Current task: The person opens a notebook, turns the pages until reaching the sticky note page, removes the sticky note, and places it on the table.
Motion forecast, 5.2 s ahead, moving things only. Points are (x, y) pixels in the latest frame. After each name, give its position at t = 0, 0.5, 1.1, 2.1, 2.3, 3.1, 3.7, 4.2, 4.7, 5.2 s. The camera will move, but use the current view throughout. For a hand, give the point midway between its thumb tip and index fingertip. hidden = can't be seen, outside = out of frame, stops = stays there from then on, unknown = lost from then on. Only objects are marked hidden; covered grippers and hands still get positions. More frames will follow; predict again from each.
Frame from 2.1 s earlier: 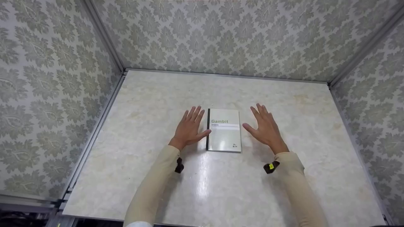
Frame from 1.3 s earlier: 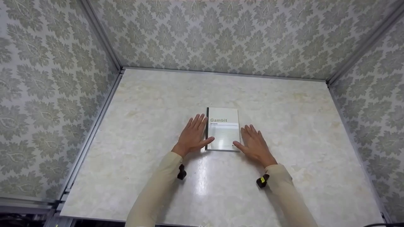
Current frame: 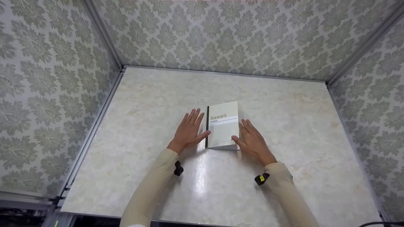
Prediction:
white Gambit notebook: (223, 127) (220, 127) (224, 121) (216, 126) (214, 126) (207, 126) stops
right hand: (233, 128) (224, 125) (210, 129) unknown

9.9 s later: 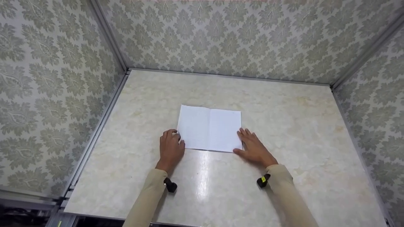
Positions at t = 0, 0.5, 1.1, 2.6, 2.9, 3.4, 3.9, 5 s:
left hand: (178, 138) (179, 134) (180, 136) (193, 131) (213, 138) (228, 145) (225, 142) (195, 127)

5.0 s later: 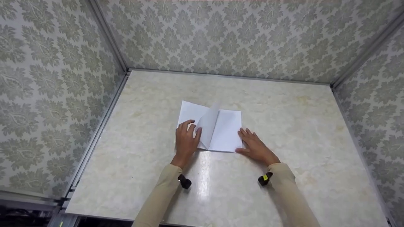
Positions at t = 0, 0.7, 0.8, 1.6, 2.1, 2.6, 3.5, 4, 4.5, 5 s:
left hand: (195, 127) (181, 138) stops

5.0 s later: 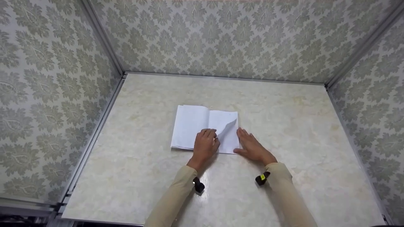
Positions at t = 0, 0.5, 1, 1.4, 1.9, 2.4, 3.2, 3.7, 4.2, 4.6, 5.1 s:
left hand: (213, 135) (194, 128) (180, 136) (177, 139) (180, 136) (181, 139) (181, 139) (200, 135) (223, 145) (219, 139) (207, 131)

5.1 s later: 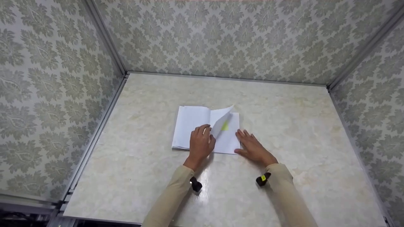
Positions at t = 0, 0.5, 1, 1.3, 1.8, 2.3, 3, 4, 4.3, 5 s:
yellow sticky note: (225, 125) (225, 125) (225, 125) (225, 125) (225, 125) (225, 125) (225, 125) (225, 125) (217, 123) (216, 121)
left hand: (208, 131) (195, 129) (182, 136) (180, 136) (179, 136) (186, 138) stops

